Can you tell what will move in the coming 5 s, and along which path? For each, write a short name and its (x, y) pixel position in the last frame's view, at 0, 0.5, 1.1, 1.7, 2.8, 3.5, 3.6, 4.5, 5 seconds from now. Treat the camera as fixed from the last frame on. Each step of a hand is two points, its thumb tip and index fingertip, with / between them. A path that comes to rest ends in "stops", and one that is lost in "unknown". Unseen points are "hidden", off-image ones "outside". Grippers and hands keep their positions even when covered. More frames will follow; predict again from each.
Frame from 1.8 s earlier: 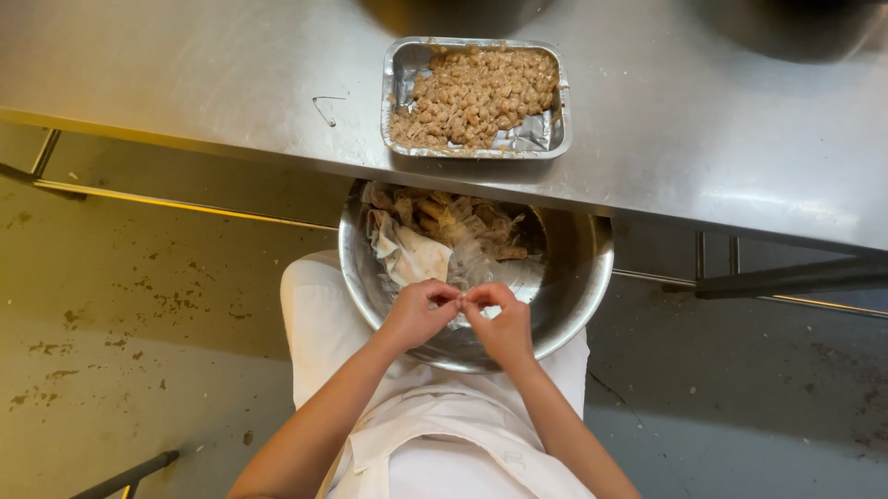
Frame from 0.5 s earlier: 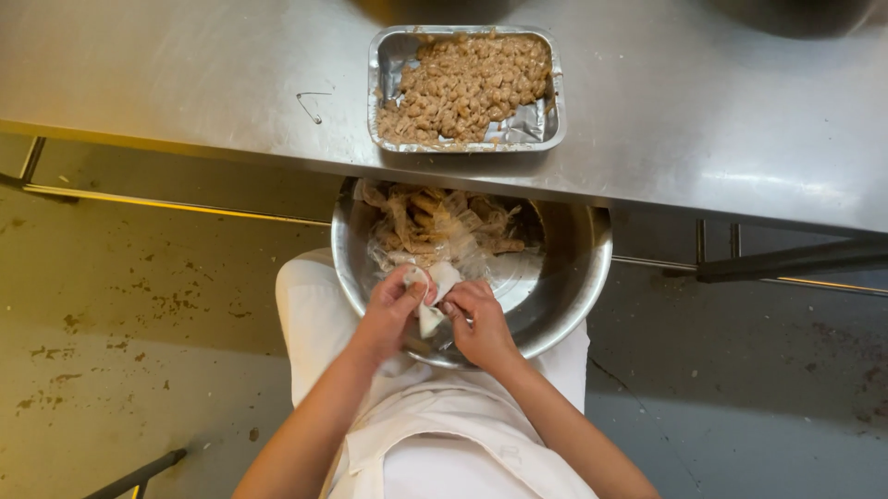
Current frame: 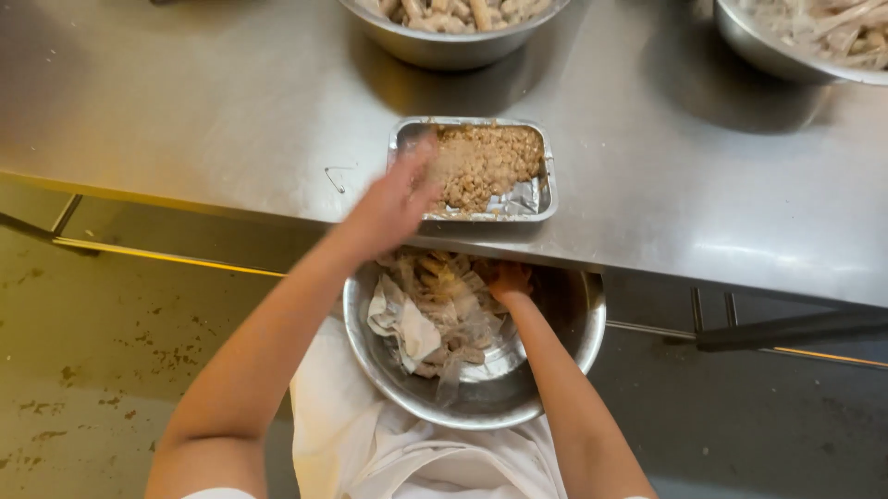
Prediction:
small sausage in clear casing: hidden (487, 327) (477, 343) (491, 326) (481, 308) (464, 337) (465, 334) (457, 369) (465, 373)
left hand: (437, 193)/(435, 145) (497, 295)/(498, 294) (488, 292)/(493, 311) (350, 212)/(339, 179) (346, 172)/(346, 170) (457, 314)/(461, 320) (469, 321)/(470, 320) (450, 363)/(452, 360) (415, 341)/(414, 332)
right hand: (491, 273)/(494, 270) (507, 277)/(512, 262) (482, 323)/(470, 318) (489, 329)/(482, 331) (486, 299)/(480, 298) (471, 334)/(472, 326) (462, 340)/(466, 333) (455, 364)/(450, 357) (464, 345)/(456, 346)

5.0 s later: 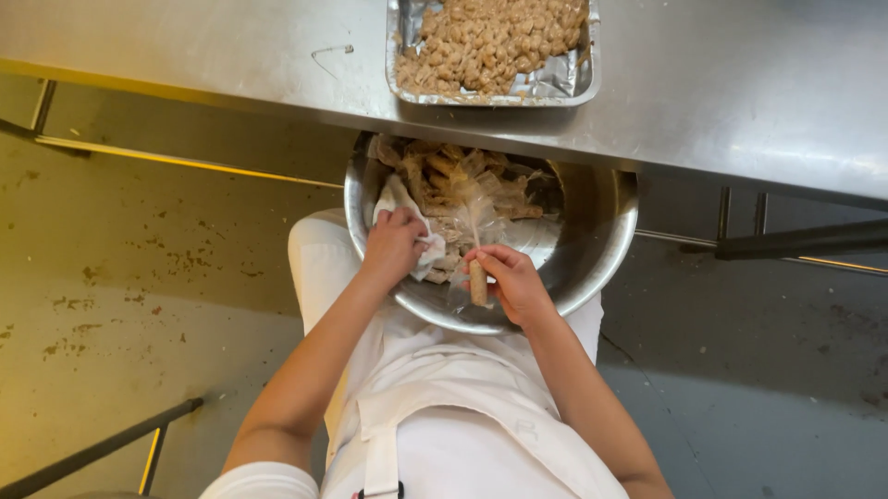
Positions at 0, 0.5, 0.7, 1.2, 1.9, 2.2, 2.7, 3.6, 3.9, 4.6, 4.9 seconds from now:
white patterned cloth: (408, 226) (449, 245) (430, 213) (411, 198) stops
small sausage in clear casing: (477, 281) (471, 268) (476, 247) hidden hidden hidden hidden hidden hidden hidden hidden
small sausage in clear casing: hidden hidden hidden hidden (501, 283) (509, 287) (506, 269) (479, 210) (484, 236) (478, 272) (476, 267)
left hand: (423, 247)/(422, 238) (445, 224)/(444, 231) (459, 222)/(429, 172) (498, 118)/(507, 75) (496, 193)/(498, 195) (441, 182)/(456, 166) (500, 258)/(497, 257) (495, 234)/(506, 246) (484, 227)/(486, 224) (470, 267)/(474, 260) (470, 265)/(473, 260)
right hand: (476, 252)/(468, 253) (460, 261)/(452, 264) (484, 231)/(472, 224) (504, 244)/(514, 236) (509, 253)/(500, 263) (509, 260)/(499, 270) (513, 259)/(507, 266) (510, 204)/(505, 203) (484, 241)/(485, 233) (476, 259)/(484, 252) (482, 265)/(475, 261)

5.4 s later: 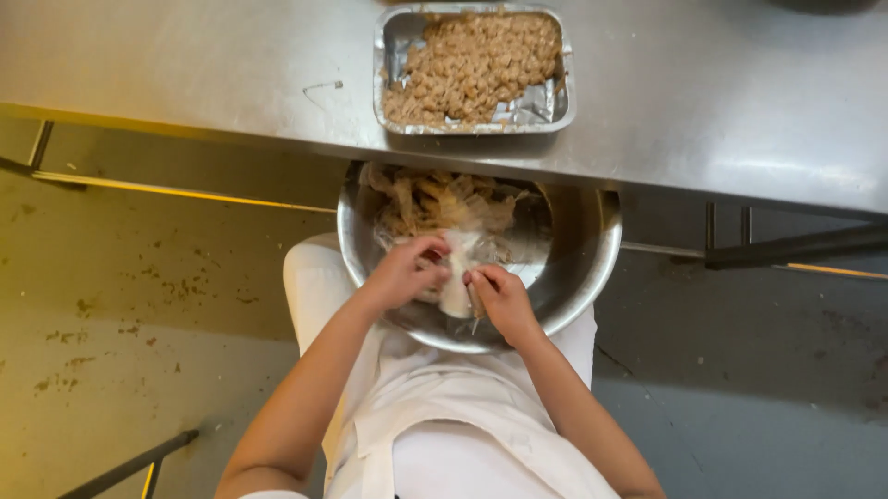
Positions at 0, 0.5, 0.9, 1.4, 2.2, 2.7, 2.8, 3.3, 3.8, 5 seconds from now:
white patterned cloth: (454, 274) (434, 265) (389, 244) stops
small sausage in clear casing: (476, 298) (454, 297) (454, 262) hidden hidden hidden hidden hidden hidden hidden
small sausage in clear casing: hidden hidden hidden hidden hidden (479, 291) (475, 304) (473, 271) (488, 249) (466, 230)
left hand: (448, 273)/(447, 254) (429, 253)/(430, 259) (445, 263)/(461, 252) (480, 232)/(492, 193) (468, 288)/(470, 285) (488, 235)/(500, 247) (481, 232)/(488, 252) (363, 146)/(353, 133) (372, 170)/(387, 169) (471, 220)/(477, 210)
right hand: (475, 274)/(468, 275) (448, 291)/(443, 292) (503, 187)/(501, 185) (494, 216)/(495, 210) (501, 268)/(503, 272) (485, 266)/(476, 274) (484, 280)/(474, 288) (479, 277)/(473, 290) (504, 228)/(496, 227) (467, 239)/(470, 244)

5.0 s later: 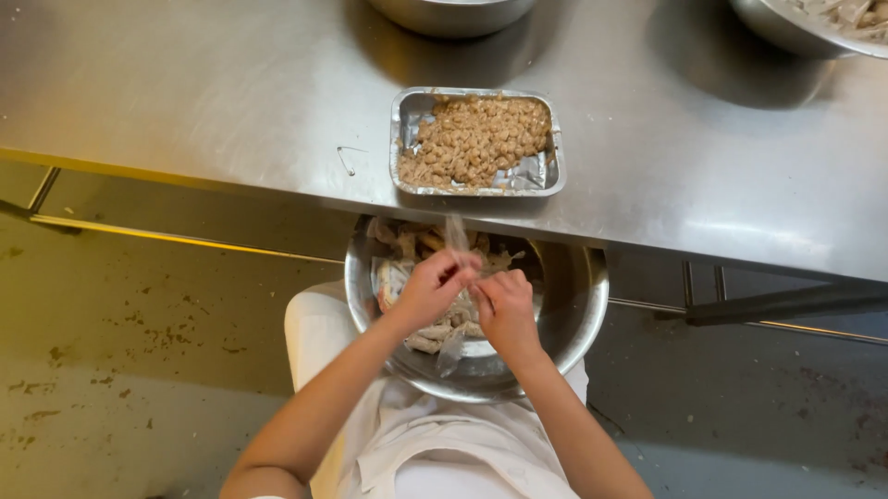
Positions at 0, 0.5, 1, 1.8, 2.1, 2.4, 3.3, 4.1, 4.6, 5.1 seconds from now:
white patterned cloth: (393, 283) (393, 283) (393, 283) (393, 283) (409, 295) (446, 321) (425, 312) stops
small sausage in clear casing: (469, 279) (474, 313) (472, 332) (465, 350) (474, 356) (461, 341) hidden hidden hidden hidden
small sausage in clear casing: hidden hidden hidden hidden hidden hidden hidden (465, 335) (468, 321) (552, 299)
left hand: (475, 270)/(480, 261) (469, 290)/(471, 286) (465, 334)/(462, 332) (457, 317)/(458, 309) (439, 325)/(437, 316) (450, 310)/(458, 324) (443, 218)/(454, 191) (446, 244)/(447, 247) (458, 309)/(462, 299) (472, 202)/(467, 205)
right hand: (469, 287)/(472, 292) (465, 313)/(470, 310) (476, 331)/(478, 319) (470, 329)/(458, 328) (470, 326)/(462, 332) (454, 339)/(450, 345) (439, 233)/(442, 227) (475, 302)/(464, 310) (464, 307)/(462, 319) (559, 301)/(549, 316)

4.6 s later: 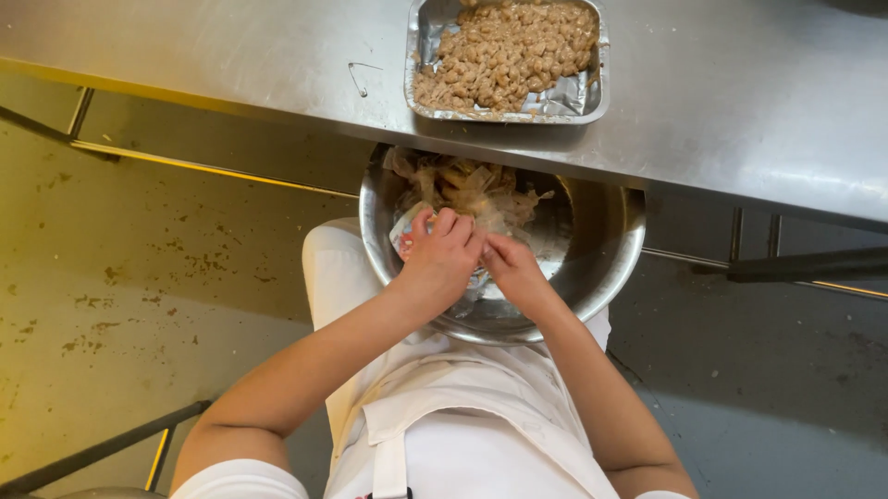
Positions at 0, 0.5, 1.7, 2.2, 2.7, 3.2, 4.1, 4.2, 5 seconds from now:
white patterned cloth: (409, 233) (409, 233) (409, 233) (409, 233) (409, 233) (409, 233) (409, 233) (433, 238) (404, 208)
small sausage in clear casing: (483, 259) (575, 239) (464, 259) (495, 221) (496, 227) (501, 247) (488, 298) (492, 298) (478, 253)
left hand: (472, 246)/(477, 235) (493, 125)/(487, 129) (367, 99)/(360, 59) (428, 163)/(435, 160) (380, 63)/(384, 59) (491, 249)/(492, 248) (481, 253)/(482, 248) (465, 244)/(467, 227) (471, 257)/(446, 195)
right hand: (480, 245)/(477, 257) (582, 241)/(569, 257) (487, 244)/(485, 237) (522, 201)/(517, 202) (519, 218)/(518, 213) (501, 249)/(496, 248) (489, 277)/(480, 274) (493, 273)/(486, 268) (490, 238)/(480, 228)

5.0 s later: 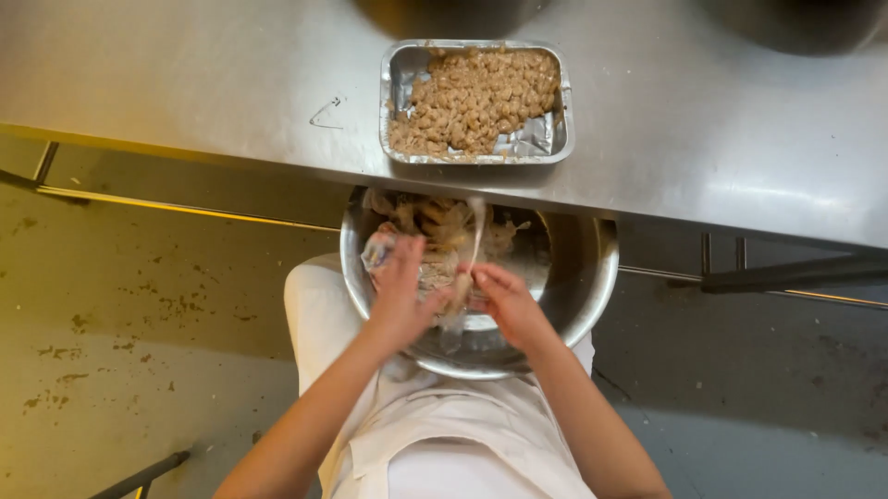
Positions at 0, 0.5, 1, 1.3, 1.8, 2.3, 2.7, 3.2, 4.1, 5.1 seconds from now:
white patterned cloth: (384, 256) (388, 286) (388, 286) (388, 286) (388, 286) (388, 286) (388, 286) (388, 286) (388, 286) (455, 315)
small sausage in clear casing: hidden hidden (483, 319) (475, 341) (482, 328) (563, 299) (498, 293) (468, 302) (459, 325) (460, 323)
left hand: (453, 296)/(425, 236) (482, 171)/(495, 130) (485, 268)/(486, 265) (458, 248)/(465, 268) (466, 311)/(485, 291) (433, 160)/(430, 166) (441, 270)/(437, 225) (463, 283)/(468, 287) (455, 327)/(456, 319) (457, 308)/(448, 312)
right hand: (472, 275)/(461, 265) (498, 162)/(495, 158) (490, 263)/(482, 266) (479, 308)/(472, 315) (480, 304)/(470, 316) (574, 307)/(560, 323) (504, 288)/(501, 292) (471, 304)/(469, 296) (463, 322)/(464, 308) (462, 318)/(460, 325)

